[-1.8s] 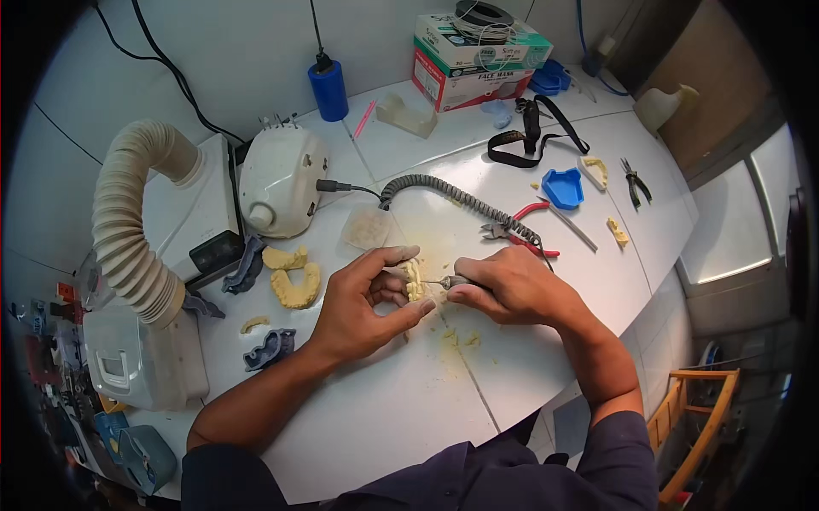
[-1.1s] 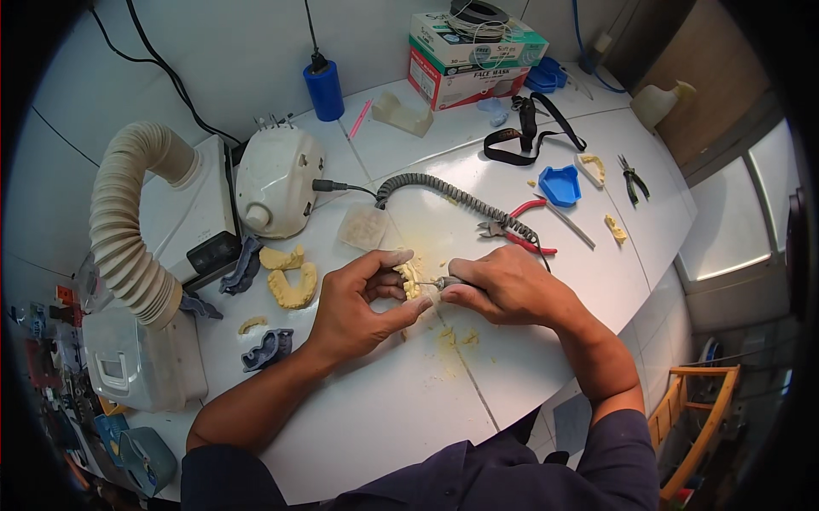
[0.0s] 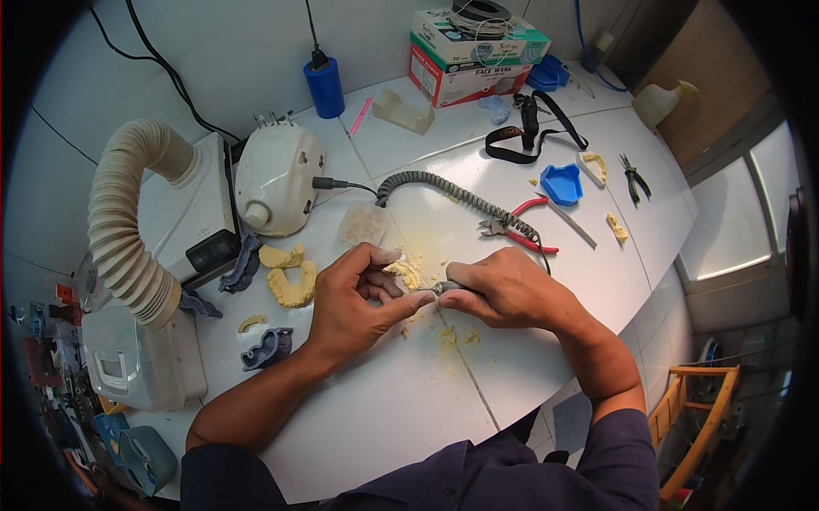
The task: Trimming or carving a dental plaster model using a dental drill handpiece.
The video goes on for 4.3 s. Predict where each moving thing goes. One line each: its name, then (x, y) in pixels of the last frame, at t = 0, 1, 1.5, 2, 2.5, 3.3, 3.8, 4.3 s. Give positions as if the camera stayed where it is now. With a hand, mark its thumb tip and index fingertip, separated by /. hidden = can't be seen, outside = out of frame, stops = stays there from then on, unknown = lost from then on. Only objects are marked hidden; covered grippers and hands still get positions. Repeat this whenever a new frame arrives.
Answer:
left hand: (418, 298)/(399, 259) (417, 297)/(395, 263) (417, 297)/(395, 263) (417, 297)/(397, 262) (418, 298)/(397, 264) (418, 296)/(394, 268) (414, 295)/(415, 266) (418, 293)/(410, 272)

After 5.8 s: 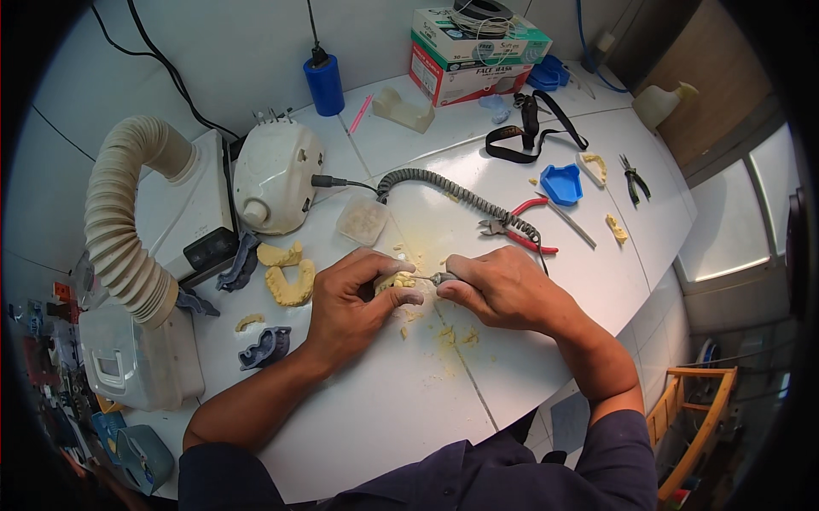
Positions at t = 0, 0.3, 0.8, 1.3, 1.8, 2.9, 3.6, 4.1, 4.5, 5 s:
dental drill handpiece with coiled cord: (447, 278) (445, 281) (448, 279) (450, 277) (452, 276) (460, 308) (452, 290) (451, 272) stops
left hand: (409, 296)/(409, 270) (409, 297)/(411, 273) (406, 296)/(411, 271) (410, 298)/(415, 275) (407, 293)/(412, 267) (405, 294)/(406, 270) (419, 305)/(409, 248) (416, 304)/(408, 245) (413, 294)/(404, 238) (409, 294)/(407, 235)

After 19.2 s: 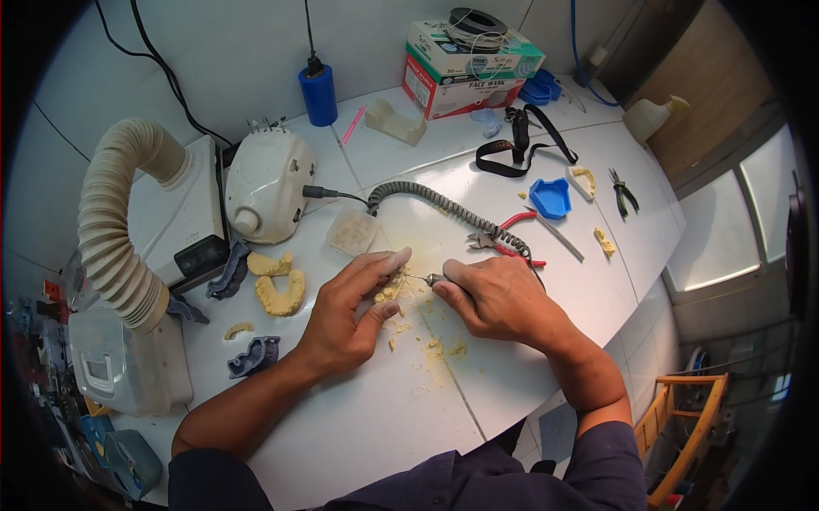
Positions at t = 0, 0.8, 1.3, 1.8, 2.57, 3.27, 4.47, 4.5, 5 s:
left hand: (386, 305)/(404, 254) (394, 307)/(400, 255) (397, 309)/(398, 256) (397, 308)/(393, 251) (387, 295)/(392, 255) (388, 297)/(393, 257) (378, 272)/(395, 266) stops

